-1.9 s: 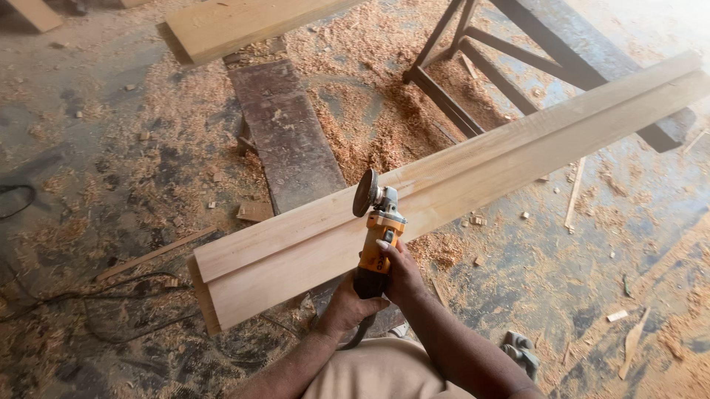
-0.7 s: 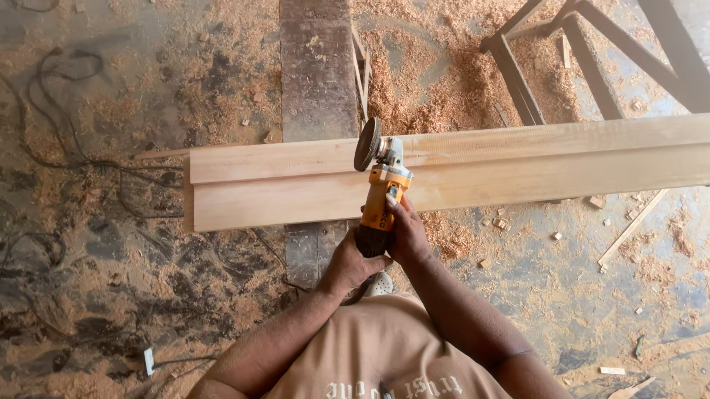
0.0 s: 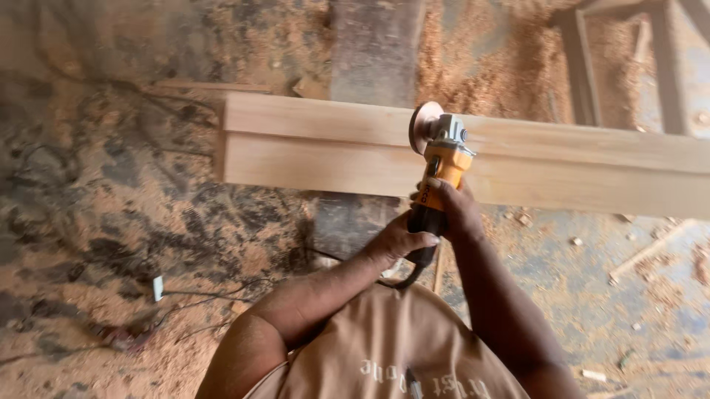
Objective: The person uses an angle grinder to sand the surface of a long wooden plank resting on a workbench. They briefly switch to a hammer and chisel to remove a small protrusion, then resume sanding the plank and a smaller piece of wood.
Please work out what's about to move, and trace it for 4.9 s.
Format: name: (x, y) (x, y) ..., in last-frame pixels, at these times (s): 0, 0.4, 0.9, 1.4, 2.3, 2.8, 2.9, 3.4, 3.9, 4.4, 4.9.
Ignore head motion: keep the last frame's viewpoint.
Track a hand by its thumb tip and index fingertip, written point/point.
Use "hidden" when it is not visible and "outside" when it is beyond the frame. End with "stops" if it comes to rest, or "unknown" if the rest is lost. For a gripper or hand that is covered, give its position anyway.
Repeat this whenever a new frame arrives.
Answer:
orange angle grinder: (443, 172) (318, 138) (377, 135) (509, 151) (364, 151) (467, 163) (489, 165) (446, 155) (262, 132) (244, 127) (351, 136)
left hand: (434, 235)/(438, 218) (362, 194)/(340, 164) (390, 185)/(374, 147) (512, 215)/(490, 174) (389, 212)/(372, 178) (486, 223)/(472, 191) (503, 231)/(483, 195) (452, 222)/(439, 184) (292, 193)/(276, 161) (275, 181)/(260, 150) (367, 201)/(352, 165)
right hand: (433, 180)/(430, 170) (318, 152)/(329, 147) (371, 143)/(377, 141) (504, 152)/(497, 150) (353, 154)/(361, 154) (461, 166)/(459, 167) (484, 169)/(479, 168) (442, 158)/(439, 160) (254, 141)/(271, 142) (231, 145)/(238, 136) (342, 138)/(348, 140)

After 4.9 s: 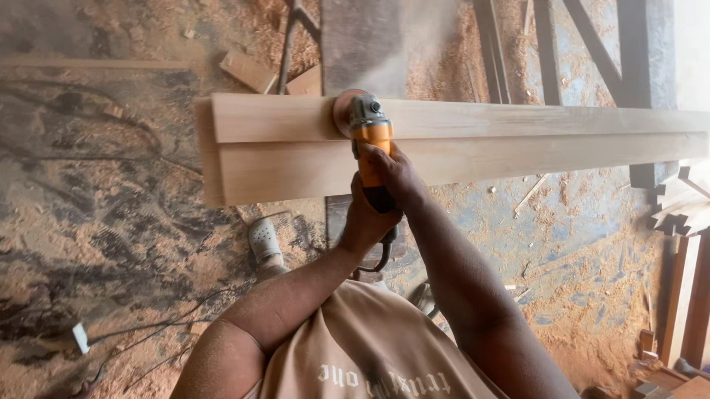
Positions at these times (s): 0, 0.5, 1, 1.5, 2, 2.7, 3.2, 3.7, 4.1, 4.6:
orange angle grinder: (373, 142) (481, 159) (536, 152) (502, 158) (594, 160) (506, 131) (608, 134) (563, 138) (449, 136) (591, 152)
left hand: (403, 207)/(373, 171) (514, 211)/(501, 188) (552, 202)/(533, 173) (528, 208)/(498, 183) (610, 205)/(590, 179) (547, 177)/(524, 157) (620, 181)/(603, 159) (591, 193)/(584, 167) (492, 190)/(457, 165) (613, 196)/(588, 171)
right hand: (369, 147)/(364, 146) (476, 164)/(463, 159) (526, 155)/(512, 157) (506, 166)/(494, 162) (595, 160)/(578, 159) (491, 149)/(477, 138) (605, 135)/(589, 137) (543, 142)/(531, 140) (441, 149)/(436, 142) (587, 153)/(573, 152)

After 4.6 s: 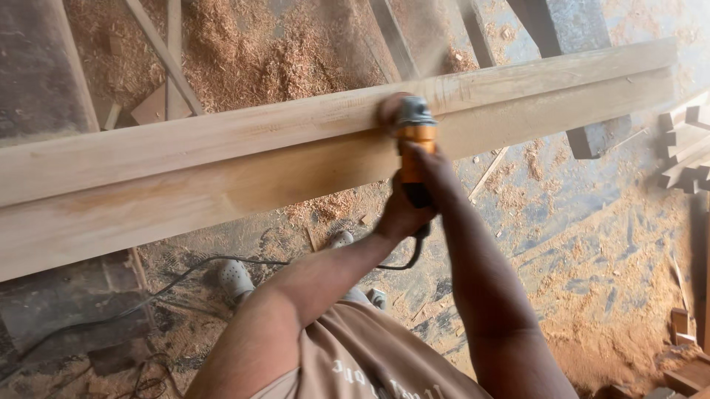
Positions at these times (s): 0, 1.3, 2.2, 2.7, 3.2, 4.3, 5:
orange angle grinder: (416, 142) (368, 145) (415, 125) (552, 115) (540, 96) (657, 69) (682, 57)
left hand: (443, 201)/(414, 170) (406, 206)/(376, 173) (462, 174)/(440, 151) (583, 164)/(556, 138) (565, 148)/(534, 120) (693, 108)/(671, 94) (708, 97)/(703, 77)
right hand: (412, 145)/(409, 143) (359, 151)/(361, 148) (408, 135)/(409, 129) (551, 118)/(538, 118) (534, 100)/(524, 102) (650, 72)/(632, 77) (668, 66)/(649, 67)

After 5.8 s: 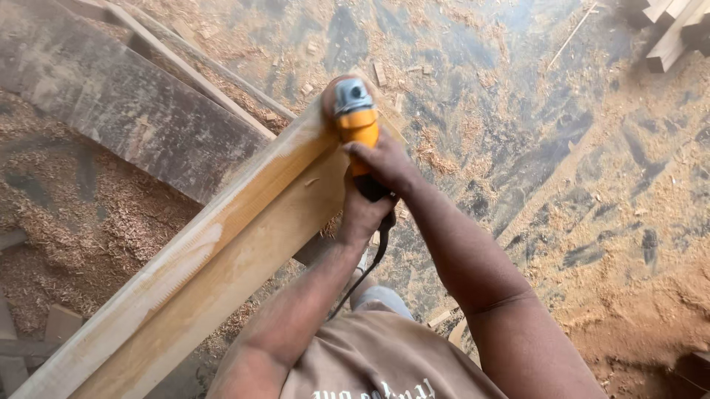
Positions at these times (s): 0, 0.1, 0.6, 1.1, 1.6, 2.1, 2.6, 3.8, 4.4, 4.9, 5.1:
orange angle grinder: (359, 129) (357, 129) (346, 168) (283, 210) (196, 295) (342, 162) (292, 181) (173, 323) (323, 186) (84, 379) (107, 351)
left hand: (394, 191)/(378, 160) (401, 196)/(390, 173) (401, 215)/(376, 190) (334, 267)/(313, 236) (266, 329)/(232, 309) (388, 227)/(373, 198) (343, 233)/(330, 211) (240, 356)/(224, 334) (356, 248)/(328, 215) (155, 397)/(137, 380) (175, 373)/(163, 354)
right hand: (340, 150)/(346, 131) (343, 155)/(347, 138) (343, 184)/(353, 158) (272, 229)/(287, 206) (185, 325)/(209, 288) (334, 177)/(346, 162) (290, 195)/(298, 176) (170, 355)/(193, 316) (318, 196)/(323, 184) outside/(114, 354) (108, 373)/(134, 335)

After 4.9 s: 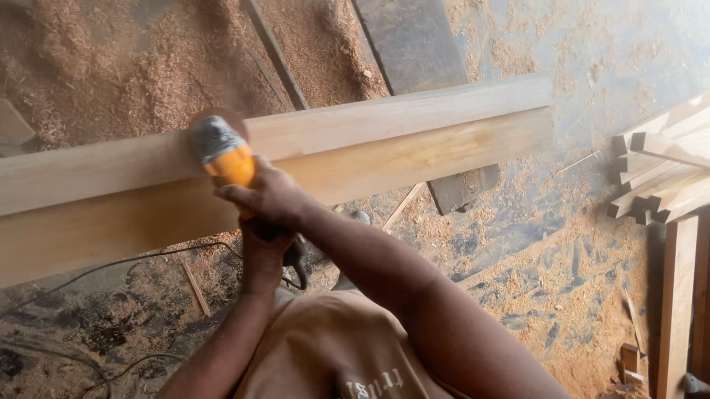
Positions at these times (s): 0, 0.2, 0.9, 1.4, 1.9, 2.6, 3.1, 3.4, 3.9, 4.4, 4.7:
orange angle grinder: (233, 167) (260, 156) (326, 176) (78, 221) (262, 171) (152, 189) (237, 160) (266, 231) (285, 216) (503, 161) (494, 164)
left hand: (304, 222)/(283, 199) (326, 211)/(307, 192) (338, 253)/(329, 208) (166, 270)/(139, 245) (283, 242)/(263, 201) (196, 260)/(174, 219) (255, 240)/(237, 196) (264, 308)/(248, 258) (329, 280)/(294, 243) (532, 219)/(517, 193) (536, 217)/(523, 196)
right hand: (224, 190)/(250, 166) (257, 176)/(270, 161) (319, 184)/(325, 179) (65, 242)/(110, 213) (247, 174)/(254, 171) (135, 200)/(154, 186) (229, 168)/(243, 163) (256, 244)/(276, 226) (276, 234)/(290, 214) (495, 166)/(486, 161) (485, 177)/(480, 166)

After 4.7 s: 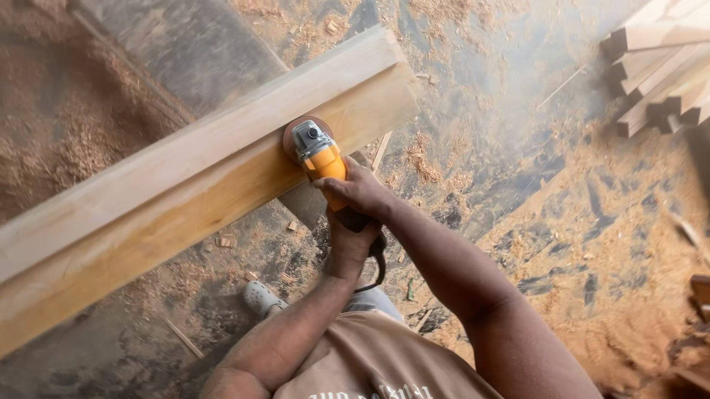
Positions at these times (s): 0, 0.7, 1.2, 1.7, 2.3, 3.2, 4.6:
orange angle grinder: (325, 165) (391, 123) (424, 107) (417, 108) (404, 120) (381, 147) (427, 135)
left hand: (385, 215)/(370, 192) (439, 178)/(422, 152) (464, 169)/(446, 143) (464, 169)/(440, 144) (455, 172)/(431, 151) (433, 200)/(420, 176) (455, 207)/(439, 178)
right hand: (322, 183)/(331, 166) (381, 141)/(387, 133) (410, 121)/(411, 119) (410, 122)/(413, 122) (398, 134)/(401, 131) (383, 161)/(385, 149) (418, 149)/(415, 143)

